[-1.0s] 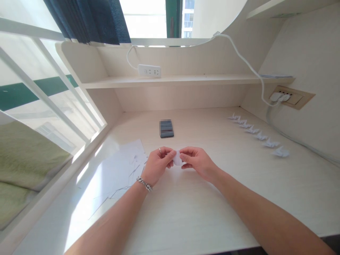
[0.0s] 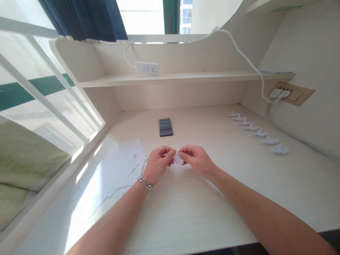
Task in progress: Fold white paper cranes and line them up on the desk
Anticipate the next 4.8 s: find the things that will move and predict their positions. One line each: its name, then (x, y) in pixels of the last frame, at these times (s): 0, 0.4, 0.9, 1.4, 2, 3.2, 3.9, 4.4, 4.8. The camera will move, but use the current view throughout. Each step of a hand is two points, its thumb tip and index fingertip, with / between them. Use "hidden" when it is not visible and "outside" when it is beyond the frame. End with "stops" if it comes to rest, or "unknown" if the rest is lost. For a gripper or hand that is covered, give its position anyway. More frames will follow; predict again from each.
folded white paper: (178, 158) (178, 157) (178, 158) (177, 158) (177, 157) (180, 158) (179, 156) (178, 149) (178, 151)
right hand: (177, 154)/(177, 156) (178, 151)/(178, 156) (180, 150)/(178, 157) (178, 154)/(175, 154) (178, 154)/(176, 153) (181, 153)/(177, 155) (183, 151)/(179, 154) (180, 152)/(177, 148) (181, 149)/(179, 147)

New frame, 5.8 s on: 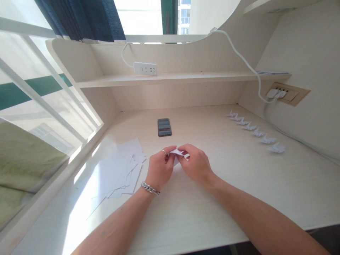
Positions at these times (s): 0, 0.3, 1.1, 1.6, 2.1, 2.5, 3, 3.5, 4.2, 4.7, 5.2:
left hand: (172, 154)/(176, 148) (176, 154)/(178, 149) (168, 156)/(174, 146) (168, 158)/(172, 147) (173, 157)/(176, 151) (172, 156)/(174, 150) (176, 149)/(176, 151) (177, 151)/(178, 153) (177, 154)/(181, 154) (182, 156)/(182, 155) (178, 156)/(179, 151)
right hand: (182, 155)/(177, 151) (183, 153)/(179, 151) (184, 156)/(175, 158) (184, 152)/(175, 149) (181, 151)/(176, 149) (179, 150)/(176, 149) (178, 155)/(177, 149) (177, 152)/(173, 150) (176, 154)/(171, 149) (180, 150)/(174, 148) (179, 154)/(174, 152)

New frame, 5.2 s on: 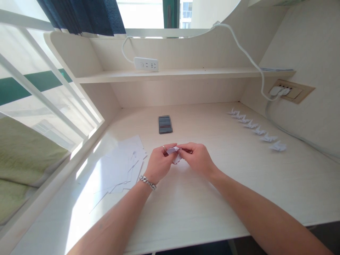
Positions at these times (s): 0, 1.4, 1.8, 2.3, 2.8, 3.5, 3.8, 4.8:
folded white paper: (175, 154) (176, 152) (179, 150) (182, 150) (182, 150) (180, 151) (180, 151) (181, 164)
left hand: (179, 153)/(180, 148) (176, 155)/(177, 142) (183, 153)/(180, 144) (179, 151)/(180, 146) (180, 149)/(180, 148) (180, 149)/(177, 149) (179, 149)/(177, 150) (183, 160)/(181, 163)
right hand: (180, 151)/(174, 149) (181, 150)/(176, 147) (179, 147)/(177, 147) (180, 144)/(179, 147) (180, 149)/(180, 150) (180, 147)/(175, 150) (179, 147)/(176, 153) (183, 151)/(181, 144)

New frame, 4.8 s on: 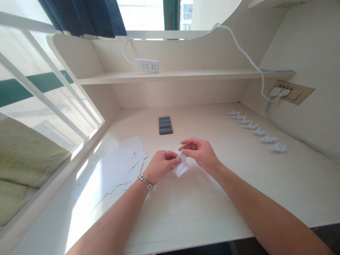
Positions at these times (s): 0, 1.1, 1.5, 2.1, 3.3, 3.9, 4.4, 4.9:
folded white paper: (181, 164) (178, 154) (178, 149) (179, 154) (179, 153) (177, 151) (177, 152) (177, 148)
left hand: (183, 161)/(181, 164) (179, 151)/(179, 154) (182, 153)/(177, 145) (177, 151)/(177, 150) (176, 151)/(174, 146) (176, 150)/(173, 148) (172, 146)/(173, 149) (179, 149)/(175, 145)
right hand: (182, 152)/(180, 145) (176, 156)/(175, 150) (178, 151)/(179, 146) (180, 151)/(178, 149) (179, 154)/(179, 152) (179, 149)/(176, 153) (180, 149)/(179, 151) (180, 150)/(177, 146)

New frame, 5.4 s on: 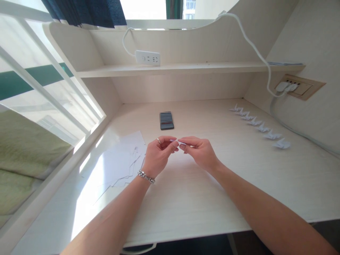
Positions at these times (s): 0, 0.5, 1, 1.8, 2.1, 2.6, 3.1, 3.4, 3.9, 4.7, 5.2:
folded white paper: (180, 143) (177, 142) (176, 142) (178, 144) (175, 149) (176, 148) (177, 147) (175, 150) (178, 149) (175, 149) (174, 150)
left hand: (179, 142)/(176, 141) (179, 144)/(176, 141) (179, 145)/(178, 139) (178, 147)/(176, 134) (178, 149)/(179, 142) (174, 143)/(176, 152) (170, 140)/(172, 137) (181, 149)/(180, 142) (178, 149)/(177, 142) (174, 148)/(176, 142) (180, 146)/(183, 146)
right hand: (179, 145)/(176, 142) (181, 143)/(177, 144) (182, 142)/(177, 144) (183, 140)/(181, 139) (182, 143)/(179, 143) (181, 146)/(179, 147) (182, 145)/(180, 146) (181, 144)/(179, 143) (183, 148)/(177, 144) (182, 145)/(177, 143) (178, 148)/(176, 144)

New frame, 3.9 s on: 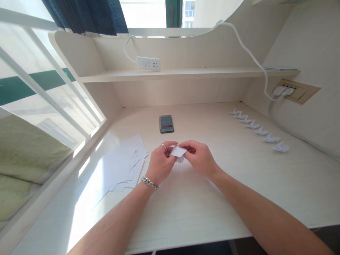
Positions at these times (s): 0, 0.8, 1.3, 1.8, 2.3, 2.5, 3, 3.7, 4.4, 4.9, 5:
left hand: (178, 153)/(178, 145) (175, 152)/(177, 145) (180, 150)/(184, 149) (181, 151)/(184, 148) (179, 150)/(178, 144) (176, 152)/(178, 144) (175, 153)/(178, 145) (177, 154)/(179, 146) stops

